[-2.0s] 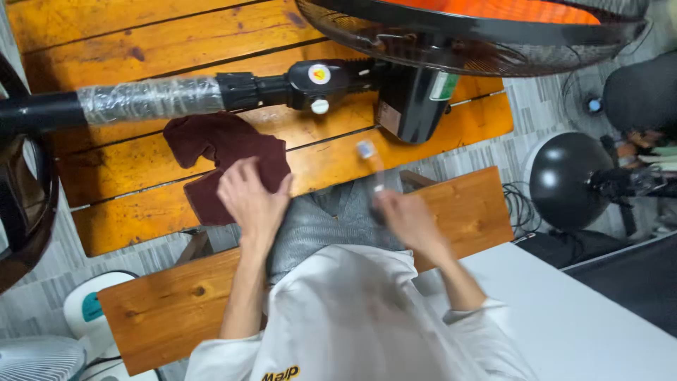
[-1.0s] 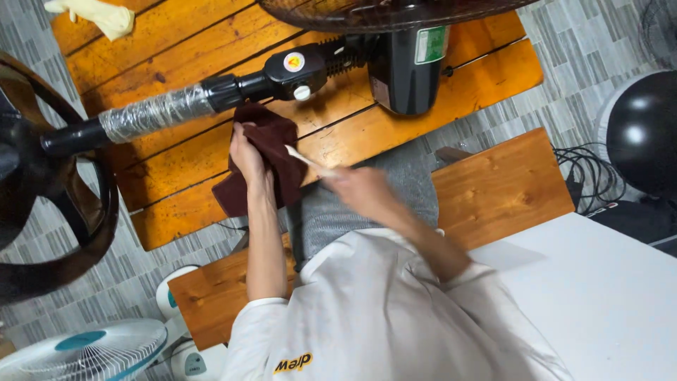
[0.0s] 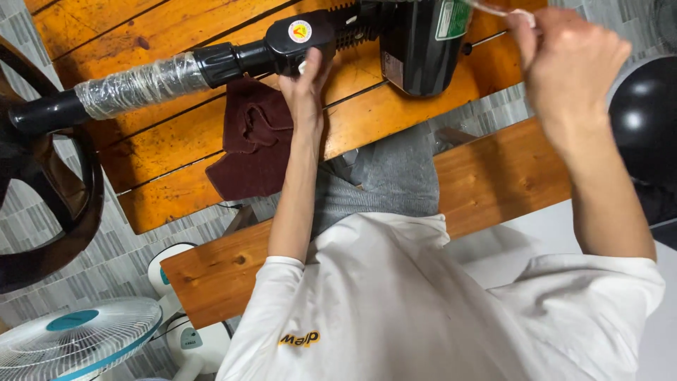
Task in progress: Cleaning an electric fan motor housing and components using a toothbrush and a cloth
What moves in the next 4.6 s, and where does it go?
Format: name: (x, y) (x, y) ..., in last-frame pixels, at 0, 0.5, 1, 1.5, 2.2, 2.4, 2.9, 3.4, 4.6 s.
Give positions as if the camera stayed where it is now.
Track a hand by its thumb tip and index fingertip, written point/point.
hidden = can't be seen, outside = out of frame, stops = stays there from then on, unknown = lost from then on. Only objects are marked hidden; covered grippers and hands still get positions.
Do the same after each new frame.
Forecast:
white and pink toothbrush: (497, 11) (447, 14) (503, 9) (434, 31) (369, 44) (364, 37) (394, 50) (406, 22) (368, 67)
left hand: (317, 54)/(300, 53) (307, 49)/(289, 36) (303, 51)/(298, 55) (309, 53)/(292, 38) (321, 47)/(295, 36) (326, 50)/(304, 34) (331, 51)/(309, 33) (327, 45)/(306, 30) (323, 39)/(304, 38)
right hand: (515, 10)/(542, 39) (468, 13)/(493, 45) (515, 13)/(513, 37) (453, 56)/(465, 71) (377, 63)/(393, 86) (371, 54)/(386, 79) (405, 60)/(420, 75) (418, 41)/(438, 64) (358, 85)/(346, 104)

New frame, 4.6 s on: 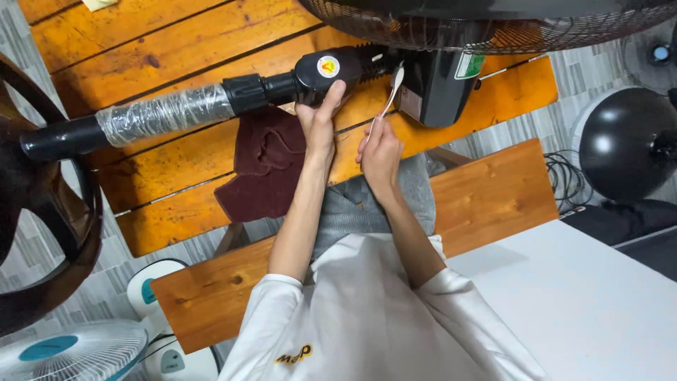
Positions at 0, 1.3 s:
white and pink toothbrush: (388, 103) (409, 118)
right hand: (378, 119)/(364, 135) (413, 137)/(413, 154)

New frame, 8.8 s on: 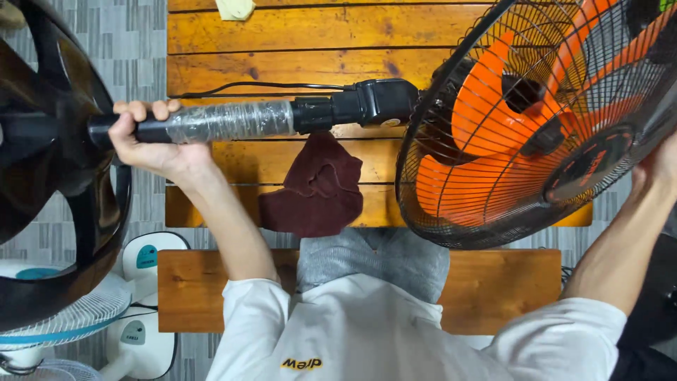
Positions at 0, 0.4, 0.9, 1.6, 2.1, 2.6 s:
black pedestal fan with orange blades: (381, 101) (394, 104) (407, 95) (425, 72) (434, 67) (428, 64)
white and pink toothbrush: hidden (616, 183) (631, 160) (639, 201) (631, 224) (657, 173)
left hand: (127, 114)/(126, 115) (100, 98)/(134, 109) (129, 115)/(129, 86) (115, 70)/(106, 57) (96, 61)/(119, 37) (99, 65)/(104, 46)
right hand: outside/(645, 92) (604, 178)/(596, 184) (617, 167)/(601, 156) (573, 207)/(591, 201) (573, 190)/(590, 202) (613, 148)/(628, 174)

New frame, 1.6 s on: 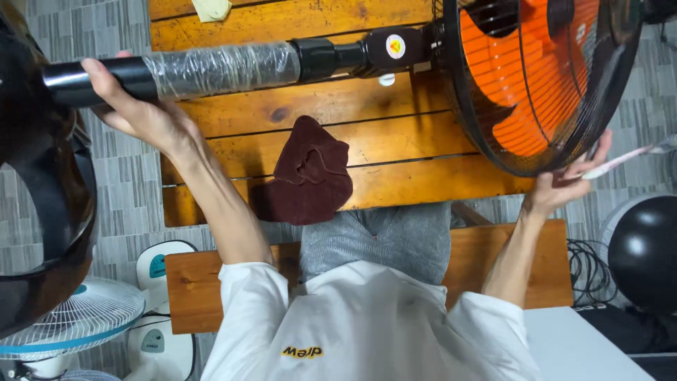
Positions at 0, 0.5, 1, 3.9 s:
black pedestal fan with orange blades: (389, 51) (392, 42) (387, 40) (364, 104)
white and pink toothbrush: (626, 158) (617, 181) (635, 125) hidden
left hand: (93, 79)/(88, 70) (72, 71)/(92, 47) (78, 76)/(82, 59) (97, 116)/(109, 129)
right hand: (560, 172)/(580, 165) (555, 153)/(576, 164) (587, 105)/(608, 129) unknown

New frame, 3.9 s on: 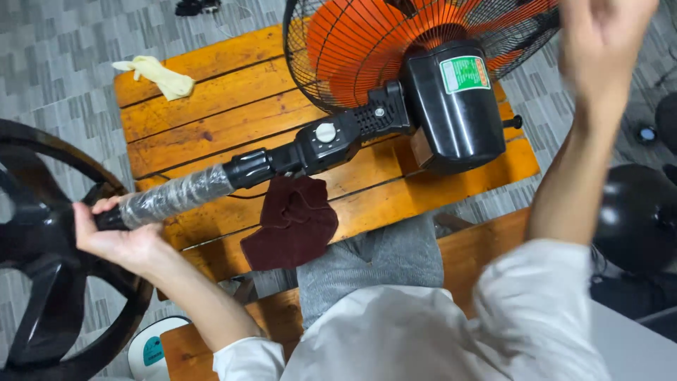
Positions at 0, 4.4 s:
black pedestal fan with orange blades: (328, 143) (298, 70)
left hand: (78, 204)/(91, 214) (87, 118)/(98, 128)

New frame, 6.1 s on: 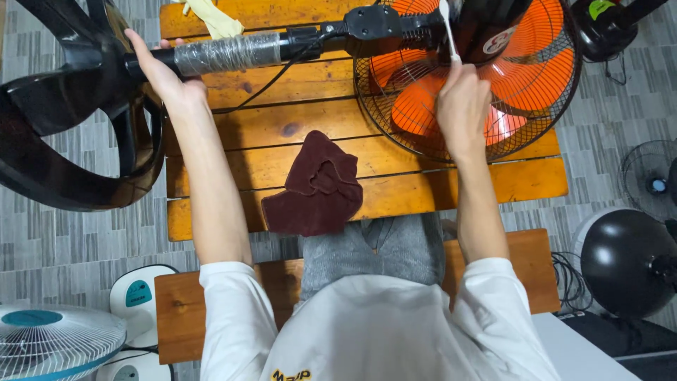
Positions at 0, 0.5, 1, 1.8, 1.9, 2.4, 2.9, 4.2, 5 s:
black pedestal fan with orange blades: (373, 30) (371, 25) (366, 20) (362, 20) (361, 21) (368, 23) (367, 27) hidden (375, 25)
white and pink toothbrush: (451, 38) (444, 48) (434, 47) (442, 53) (441, 47) (454, 53) (441, 61) (390, 127) (587, 136)
left hand: (127, 31)/(151, 43) (131, 25)/(153, 46) (135, 17)/(156, 36) stops
right hand: (460, 62)/(448, 83) (454, 75)/(445, 94) (424, 73)/(443, 85) (451, 76)/(451, 92) (447, 71)/(450, 89) (463, 65)/(482, 81) (445, 80)/(445, 107) (394, 151)/(387, 172) (538, 118)/(548, 147)

